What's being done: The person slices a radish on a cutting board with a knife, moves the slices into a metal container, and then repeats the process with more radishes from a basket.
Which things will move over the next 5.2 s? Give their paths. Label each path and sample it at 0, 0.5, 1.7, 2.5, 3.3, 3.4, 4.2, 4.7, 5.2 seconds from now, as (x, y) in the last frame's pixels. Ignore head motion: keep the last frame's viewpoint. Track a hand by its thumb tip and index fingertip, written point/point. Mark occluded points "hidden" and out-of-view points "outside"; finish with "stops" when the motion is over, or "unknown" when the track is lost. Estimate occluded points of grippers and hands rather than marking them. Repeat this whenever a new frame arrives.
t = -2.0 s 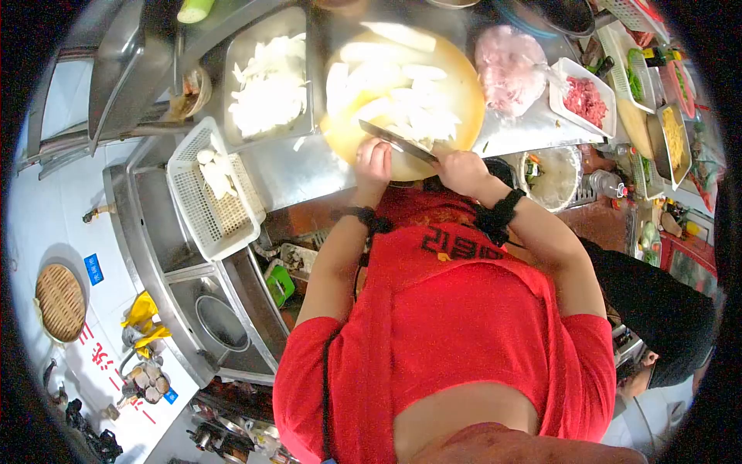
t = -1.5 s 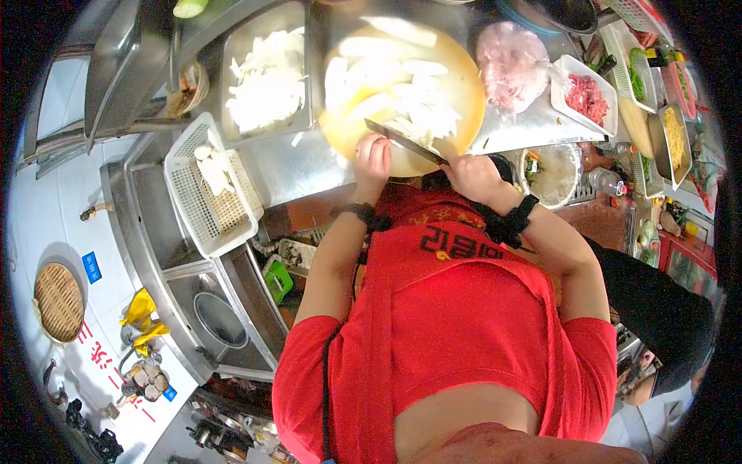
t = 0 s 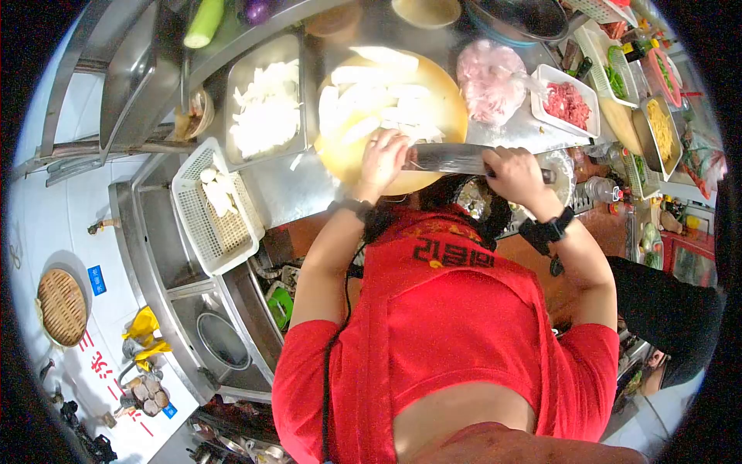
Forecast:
steel cleaver: (450, 159) (466, 150) (391, 114) (418, 169) (422, 156) (411, 156) (401, 155) stops
bunch of white radish slices: (412, 130) (413, 133) (268, 106) (263, 121) hidden hidden hidden hidden hidden
peeled white radish piece: (362, 129) (362, 129) (362, 129) (363, 129) (380, 157) stops
left hand: (407, 152)/(408, 143) (430, 151)/(411, 126) (280, 96)/(279, 91) (365, 139)/(360, 124) (382, 165)/(380, 159) stops
right hand: (493, 171)/(489, 160) (486, 183)/(481, 183) (431, 148)/(428, 149) (459, 190)/(454, 179) (456, 183)/(465, 178) (446, 183)/(454, 178) (437, 177)/(444, 173) (436, 179)/(444, 175) (432, 178)/(443, 179)

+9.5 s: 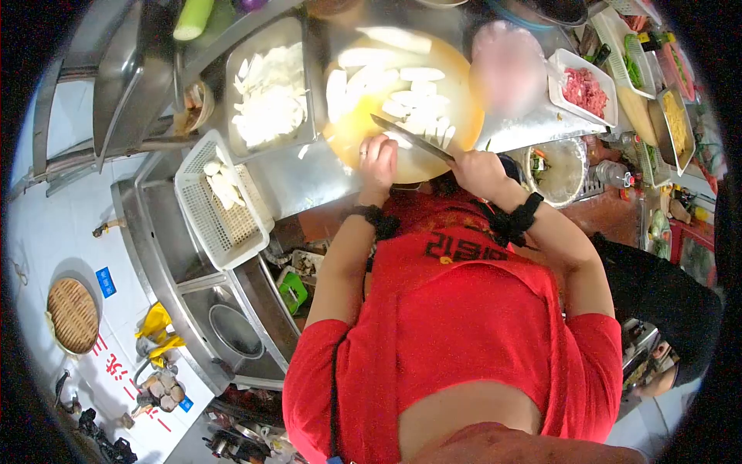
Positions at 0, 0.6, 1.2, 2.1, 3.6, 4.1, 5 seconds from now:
steel cleaver: (415, 139) (427, 133) (417, 144) (412, 143) (415, 147) (416, 144) (456, 131)
left hand: (393, 147)/(393, 143) (392, 145)/(387, 135) (401, 152)/(399, 148) (400, 155)/(398, 151) (399, 153)/(398, 149) (400, 152)/(397, 148) (433, 130)/(410, 106)
right hand: (449, 164)/(457, 158) (460, 162)/(468, 157) (454, 166)/(462, 163) (448, 168)/(457, 163) (452, 173)/(460, 164) (451, 168)/(452, 159) (484, 155)/(476, 137)

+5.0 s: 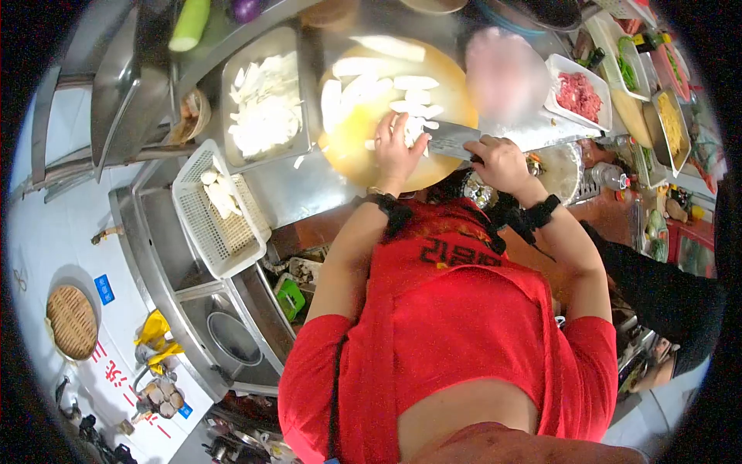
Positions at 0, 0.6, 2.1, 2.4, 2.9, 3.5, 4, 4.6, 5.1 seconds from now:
steel cleaver: (450, 140) (326, 92) (429, 130) (426, 150) (416, 149) (412, 150) (408, 149) (411, 149) (413, 152)
bunch of white radish slices: (410, 131) (262, 108) (267, 113) hidden hidden hidden hidden hidden hidden
peeled white radish piece: hidden hidden (367, 146) (392, 153) stops
left hand: (427, 139)/(404, 115) (284, 90)/(253, 88) (368, 156)/(367, 137) (393, 161)/(392, 145) (391, 160)/(394, 155) stops
right hand: (478, 164)/(469, 146) (383, 103)/(370, 88) (460, 167)/(460, 156) (461, 175)/(468, 170) (455, 172)/(464, 169) (448, 174)/(457, 170) (445, 175)/(454, 171) (447, 174)/(457, 168) (453, 179)/(463, 173)

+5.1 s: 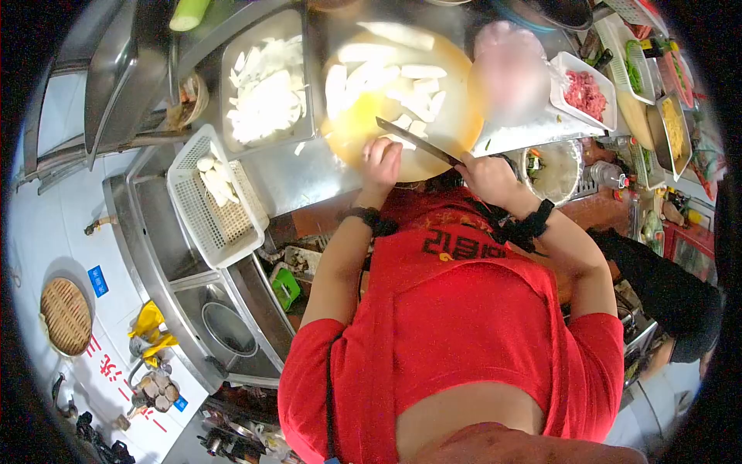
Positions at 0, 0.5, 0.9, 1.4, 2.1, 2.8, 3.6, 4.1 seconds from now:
right hand: (460, 171)/(470, 165) (456, 169)/(465, 164) (443, 166)/(453, 162) (444, 170)/(452, 162) (451, 163)/(460, 159) (450, 160)/(460, 157) (455, 158)/(465, 154) (449, 155)/(461, 152)

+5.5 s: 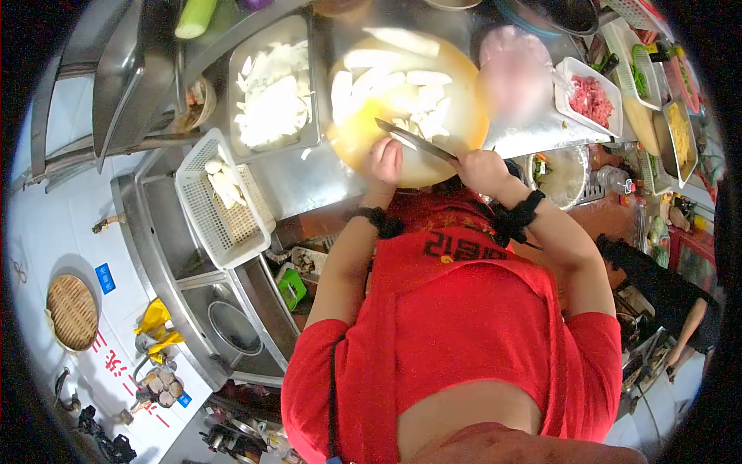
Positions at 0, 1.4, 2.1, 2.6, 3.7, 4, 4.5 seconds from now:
steel cleaver: (417, 140) (420, 145) (501, 133) (461, 129) (389, 79) (480, 168) (443, 145)
bunch of white radish slices: (425, 124) (425, 124) (426, 120) (423, 127) (271, 104) stops
peeled white radish piece: hidden hidden hidden hidden hidden (359, 92) (401, 142)
left hand: (398, 148)/(396, 143) (399, 147)/(398, 142) (439, 141)/(415, 110) (433, 129)/(416, 109) (268, 92)/(257, 84) (370, 103)/(364, 81) (403, 151)/(409, 142)
right hand: (451, 163)/(463, 159) (455, 170)/(465, 169) (549, 162)/(544, 142) (501, 155)/(489, 135) (457, 111)/(450, 85) (494, 182)/(488, 163) (476, 175)/(480, 163)

